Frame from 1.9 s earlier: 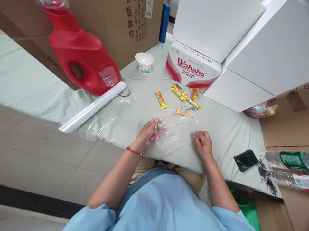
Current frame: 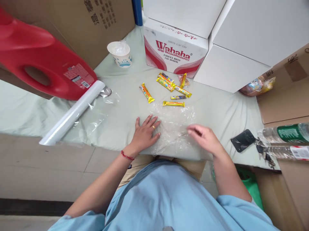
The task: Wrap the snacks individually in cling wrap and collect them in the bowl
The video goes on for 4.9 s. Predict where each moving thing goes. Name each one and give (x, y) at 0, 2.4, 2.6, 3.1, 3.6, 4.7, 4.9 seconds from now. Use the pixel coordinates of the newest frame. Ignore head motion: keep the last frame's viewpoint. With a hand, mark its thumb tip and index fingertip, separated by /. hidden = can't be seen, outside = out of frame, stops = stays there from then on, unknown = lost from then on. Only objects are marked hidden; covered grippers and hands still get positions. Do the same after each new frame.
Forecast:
clear cling wrap sheet: (174, 130) (173, 130) (171, 133) (170, 135) (169, 136) (171, 121) (173, 119)
pink snack packet: (185, 81) (200, 99) (171, 119) (170, 122) (168, 123) (173, 123) (173, 123)
left hand: (159, 133)/(162, 122) (162, 126)/(162, 115) (162, 125)/(162, 115) (162, 126)/(162, 115) (162, 125)/(162, 114) (155, 117)/(152, 123) (150, 105)/(148, 106)
right hand: (189, 130)/(185, 130) (199, 103)/(205, 102) (181, 120)/(178, 122) (171, 126)/(166, 118) (169, 126)/(164, 119) (187, 123)/(183, 124) (192, 112)/(188, 111)

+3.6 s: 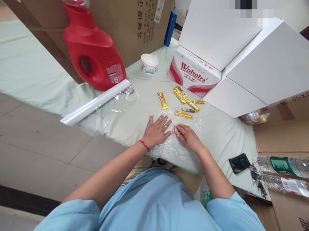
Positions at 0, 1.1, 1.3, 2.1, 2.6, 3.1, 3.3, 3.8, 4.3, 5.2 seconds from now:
clear cling wrap sheet: (175, 142) (190, 133) (189, 130) (187, 127) (181, 126) (182, 132) (183, 132) (189, 135) (201, 136) (177, 126)
pink snack packet: (177, 131) (181, 132) (181, 132) (184, 133) (183, 133) (179, 131) (180, 131) (181, 132) (187, 133) (175, 127)
left hand: (171, 131)/(172, 121) (168, 122)/(163, 127) (165, 111)/(161, 111) (177, 137)/(181, 133) (178, 137)/(181, 133) (175, 136)/(178, 136) (164, 130)/(167, 129) (167, 126)/(165, 126) (183, 142)/(185, 137) (163, 147)/(168, 144)
right hand: (177, 134)/(174, 126) (194, 135)/(190, 135) (199, 126)/(195, 124) (188, 121)/(185, 119) (183, 119)/(183, 119) unknown

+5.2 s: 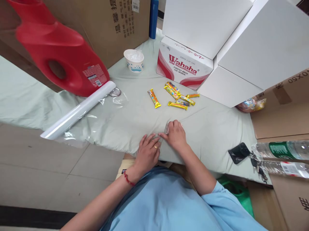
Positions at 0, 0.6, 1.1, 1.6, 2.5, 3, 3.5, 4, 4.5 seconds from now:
clear cling wrap sheet: (168, 127) (178, 140) (192, 137) (203, 123) (217, 106) stops
pink snack packet: (168, 127) (177, 139) (190, 137) (202, 124) (217, 106) stops
roll of cling wrap: (79, 110) (79, 110) (79, 110) (79, 110) (97, 106) (162, 124) (156, 128) (146, 142) (153, 144)
clear cling wrap sheet: hidden hidden hidden hidden hidden hidden (173, 126) (170, 139) (180, 141)
left hand: (159, 148)/(164, 144) (169, 139)/(169, 136) (178, 142)/(175, 139) (153, 143)/(158, 141) (93, 127)/(82, 128) (157, 152)/(149, 151) (155, 140)/(152, 147) (147, 161)/(155, 152) (161, 154)/(159, 152)
right hand: (160, 131)/(167, 128) (185, 136)/(183, 133) (197, 134)/(195, 132) unknown

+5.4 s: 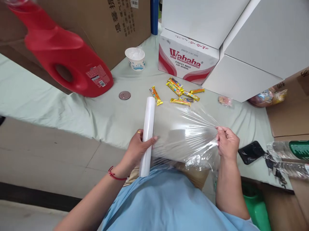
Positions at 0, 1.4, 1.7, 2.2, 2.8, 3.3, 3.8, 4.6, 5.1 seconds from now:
roll of cling wrap: (148, 137) (145, 129) stops
clear cling wrap sheet: (188, 136) (179, 133) (180, 134) (178, 132) (178, 133) (179, 135) (178, 136) stops
yellow snack bar: (180, 102) (180, 102) (180, 102) (180, 102) (176, 101) (181, 106) (172, 124) stops
yellow and blue snack bar: (186, 99) (186, 99) (186, 99) (186, 99) (182, 98) (187, 109) (174, 129) stops
left hand: (157, 136)/(148, 135) (185, 147)/(185, 135) (183, 144)/(183, 133) (193, 155)/(196, 143) (193, 154)/(195, 143) (193, 154)/(195, 143) (193, 154)/(194, 146) (193, 155)/(195, 145) (192, 155)/(193, 147)
right hand: (219, 127)/(216, 128) (204, 130)/(205, 138) (209, 131)/(212, 138) (194, 102)/(191, 101) (185, 102)/(183, 99) (184, 113)/(184, 110) (178, 131)/(178, 123) (180, 131)/(178, 123) (181, 131)/(176, 122)

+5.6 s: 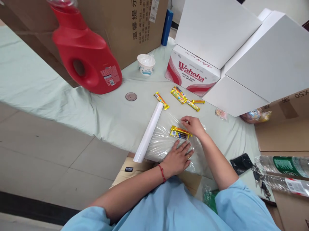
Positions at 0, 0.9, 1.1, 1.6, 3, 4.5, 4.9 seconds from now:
roll of cling wrap: (148, 132) (148, 132) (148, 132) (148, 132) (147, 133) (105, 110) (101, 115)
yellow snack bar: (181, 131) (181, 131) (181, 131) (173, 129) (172, 131) (175, 131) (174, 130)
yellow and blue snack bar: (179, 135) (179, 135) (179, 135) (173, 133) (171, 134) (176, 135) (174, 133)
yellow and orange snack bar: (162, 101) (182, 123) (182, 131) (175, 128) stops
left hand: (191, 161)/(194, 151) (191, 161)/(193, 151) (191, 161)/(193, 151) (189, 162)/(189, 157) (152, 127)/(147, 127) (108, 111)/(103, 110) (159, 138)/(161, 131)
right hand: (182, 122)/(179, 120) (189, 129)/(187, 125) (190, 137)/(186, 133) (176, 133)/(174, 124) (173, 134)/(173, 127) stops

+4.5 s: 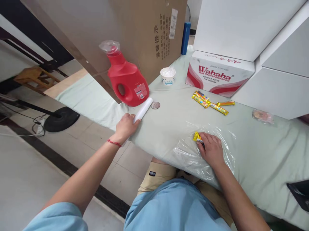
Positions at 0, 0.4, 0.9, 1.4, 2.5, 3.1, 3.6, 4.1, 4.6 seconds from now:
clear cling wrap sheet: (204, 153) (205, 151) (202, 155) (204, 154) (211, 153) (210, 150) (215, 143) (216, 145) (208, 148)
left hand: (139, 119)/(135, 118) (180, 143)/(183, 137) (185, 142)/(187, 136) (186, 144)/(188, 136) (188, 141)/(190, 139) (190, 123)/(191, 125) (192, 132)/(191, 126) (197, 141)/(200, 144) (179, 152)/(184, 156)
right hand: (197, 141)/(197, 132) (197, 140)/(196, 132) (197, 140)/(197, 132) (201, 142)/(200, 133) (203, 141)/(201, 132) stops

